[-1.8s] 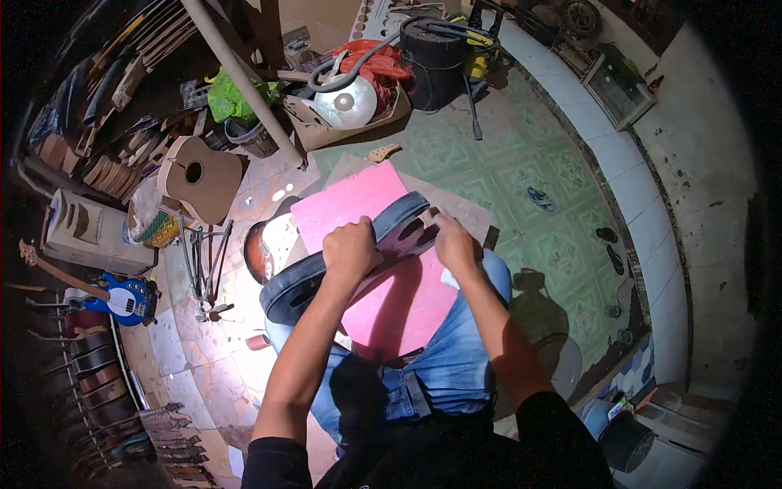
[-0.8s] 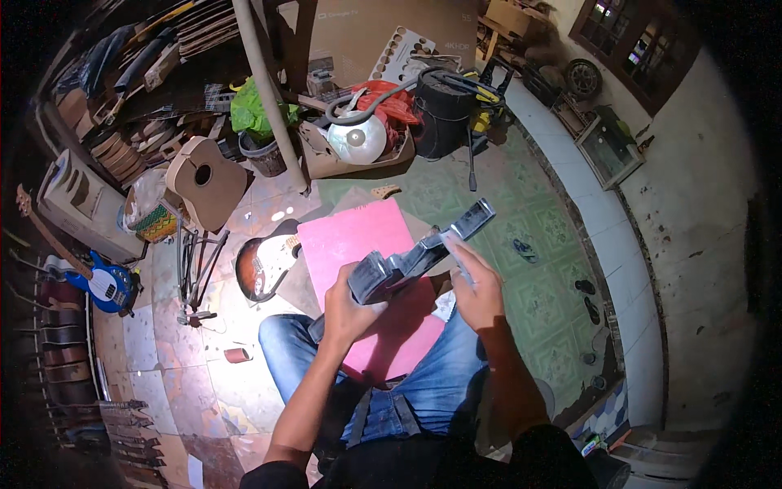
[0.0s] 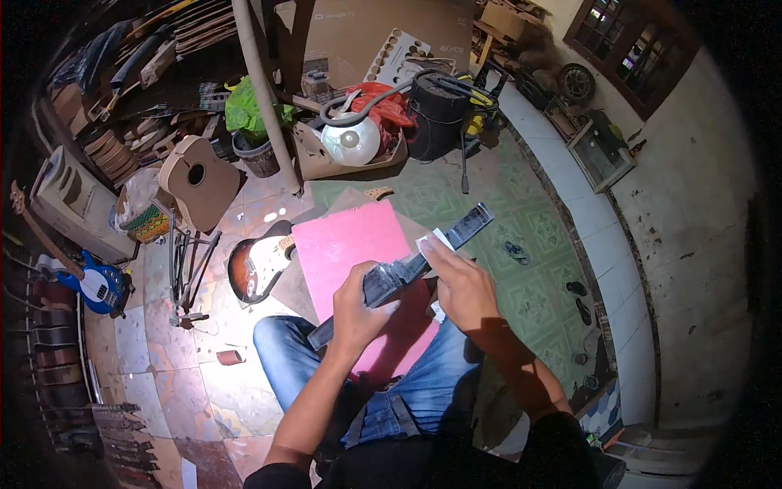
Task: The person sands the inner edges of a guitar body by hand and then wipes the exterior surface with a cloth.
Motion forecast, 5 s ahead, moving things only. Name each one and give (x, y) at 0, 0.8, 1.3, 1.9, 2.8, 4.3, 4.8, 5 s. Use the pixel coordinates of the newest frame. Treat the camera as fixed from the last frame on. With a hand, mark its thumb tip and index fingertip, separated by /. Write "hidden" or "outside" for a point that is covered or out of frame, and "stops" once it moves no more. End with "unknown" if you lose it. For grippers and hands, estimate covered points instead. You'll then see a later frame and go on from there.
black electric guitar body: (401, 274) (406, 279) (401, 269) (384, 266) (408, 272) (402, 276) stops
grey sandpaper piece: (434, 243) (446, 256) (466, 269) (463, 230) (462, 227) (463, 219) (473, 215) (454, 236)
left hand: (395, 299)/(376, 265) (405, 298)/(385, 271) (387, 293)/(362, 262) (357, 287)/(337, 266) (394, 306)/(379, 277) (388, 315)/(369, 288) (384, 318)/(365, 293) (383, 319)/(365, 294)
right hand: (446, 275)/(425, 248) (461, 290)/(440, 263) (486, 297)/(467, 270) (466, 258)/(458, 229) (480, 253)/(464, 220) (475, 253)/(460, 221) (482, 251)/(466, 215) (472, 267)/(448, 238)

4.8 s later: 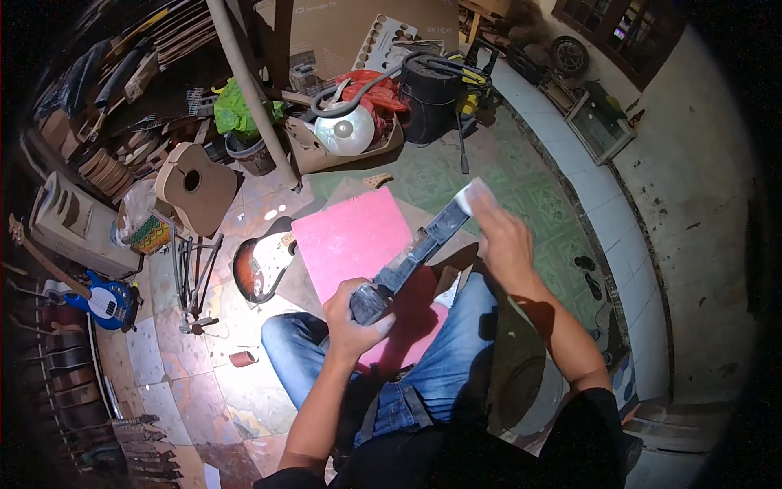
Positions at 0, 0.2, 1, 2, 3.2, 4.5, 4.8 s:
black electric guitar body: (403, 268) (404, 268) (406, 263) (357, 265) (364, 267) stops
grey sandpaper piece: (473, 197) (455, 219) (449, 225) (401, 246) (374, 300) (385, 305) (386, 309)
white folded cloth pad: (447, 293) (447, 293) (447, 293) (447, 293) (449, 272) (403, 327) (397, 325)
left hand: (388, 310)/(367, 286) (388, 311)/(367, 287) (390, 304)/(369, 279) (329, 265)/(320, 259) (370, 304)/(368, 306) (382, 313)/(373, 299) (377, 324)/(365, 297)
right hand: (485, 234)/(465, 198) (476, 251)/(448, 222) (458, 253)/(442, 223) (392, 248)/(411, 262) (415, 286)/(430, 272) (401, 295)/(381, 302) (398, 307)/(376, 307)

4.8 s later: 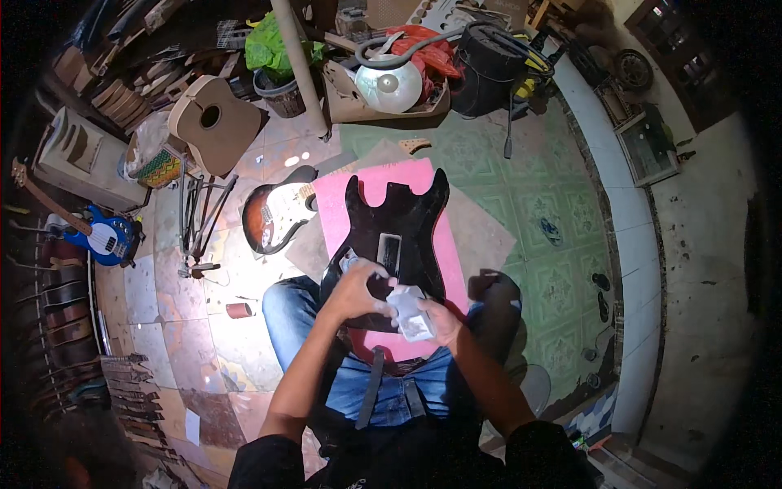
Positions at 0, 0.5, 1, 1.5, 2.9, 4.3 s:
white folded cloth pad: (414, 322) (408, 286) (403, 276) (442, 186) (408, 237) (402, 266)
left hand: (391, 312)/(383, 279) (376, 261)/(339, 236) (376, 262)/(343, 238) (378, 261)/(345, 237) (371, 263)/(338, 241) (371, 257)/(339, 232)
right hand: (419, 301)/(393, 295) (410, 302)/(402, 282) (404, 293)/(396, 270) (440, 197)/(443, 178) (414, 249)/(407, 228) (406, 279)/(396, 262)

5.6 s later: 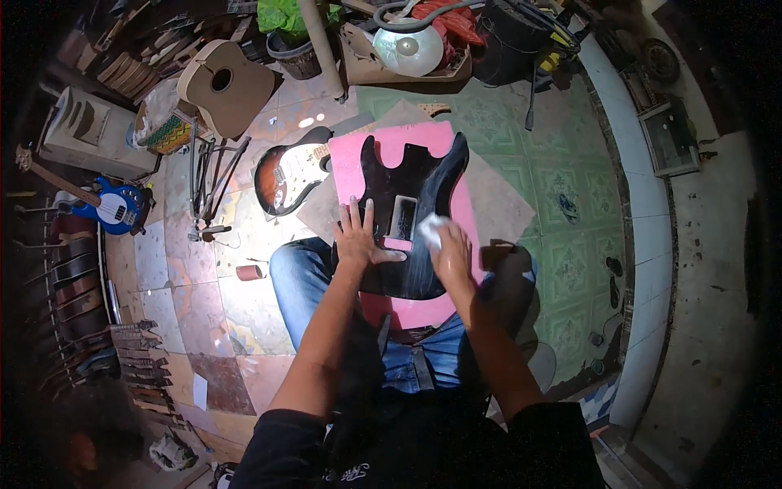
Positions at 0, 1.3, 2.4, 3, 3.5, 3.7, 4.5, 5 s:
white folded cloth pad: (430, 230) (443, 250) (396, 271) (434, 249) (457, 254) (414, 284) (441, 273) (455, 241)
left hand: (401, 261)/(366, 200) (402, 258)/(368, 196) (367, 268)/(369, 234) (379, 300)/(372, 232) stops
right hand: (433, 246)/(434, 229) (443, 262)/(446, 248) (401, 284)/(403, 269) (430, 266)/(436, 251) (446, 273)/(454, 259) (414, 300)/(420, 282) (439, 285)/(451, 272) (449, 256)/(462, 243)

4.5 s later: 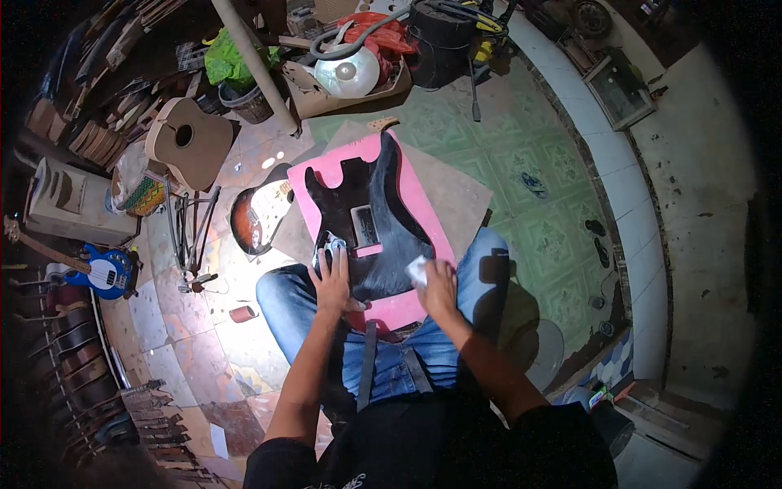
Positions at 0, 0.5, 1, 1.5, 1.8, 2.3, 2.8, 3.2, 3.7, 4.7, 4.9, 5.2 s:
white folded cloth pad: (418, 270) (424, 238) (418, 256) (400, 280) (408, 268) (388, 289) (413, 270) (420, 264) (423, 259) (385, 268) (397, 246) (408, 235)
right hand: (418, 282)/(426, 267) (421, 253)/(430, 237) (418, 270)/(423, 256) (402, 294)/(407, 278) (409, 284)/(417, 268) (394, 302)/(395, 287) (415, 283)/(419, 268) (419, 277)/(426, 264) (421, 271)/(431, 257) (393, 277)/(390, 259) (399, 261)/(404, 242) (406, 247)/(414, 232)

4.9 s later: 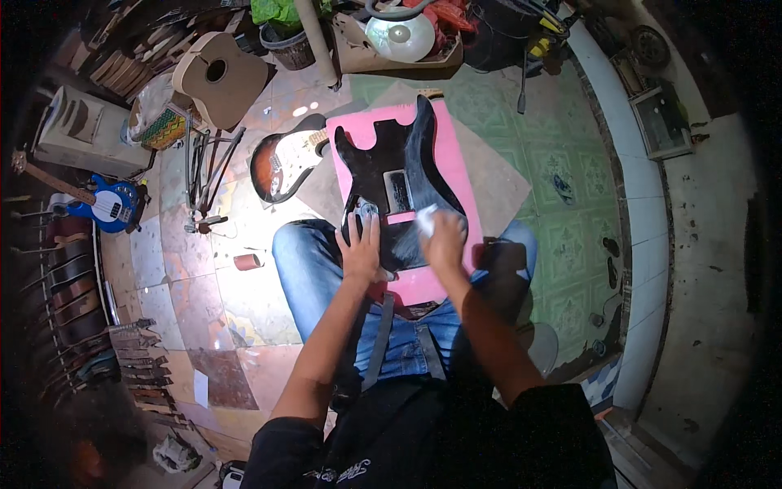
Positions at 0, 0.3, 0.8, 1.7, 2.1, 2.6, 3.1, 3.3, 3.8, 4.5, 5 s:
white folded cloth pad: (426, 220) (440, 212) (449, 223) (490, 227) (487, 223) (467, 261) (459, 261) (483, 251) (473, 210) (441, 210) (432, 229)
left hand: (380, 271)/(373, 215) (386, 277)/(374, 215) (381, 277)/(368, 215) (447, 231)/(445, 187) (452, 233)/(449, 197) (454, 249)/(452, 233) (384, 277)/(387, 227) (379, 277)/(386, 229) (438, 285)/(432, 247) (396, 251)/(390, 203) (407, 257)/(392, 204)
right hand: (426, 235)/(435, 217) (435, 223)/(447, 210) (444, 234)/(455, 221) (484, 226)/(497, 219) (483, 222)/(495, 214) (489, 242)/(458, 238) (463, 249)/(452, 242) (491, 239)/(484, 234) (467, 220)/(477, 208) (448, 224)/(446, 208) (437, 246)/(433, 229)

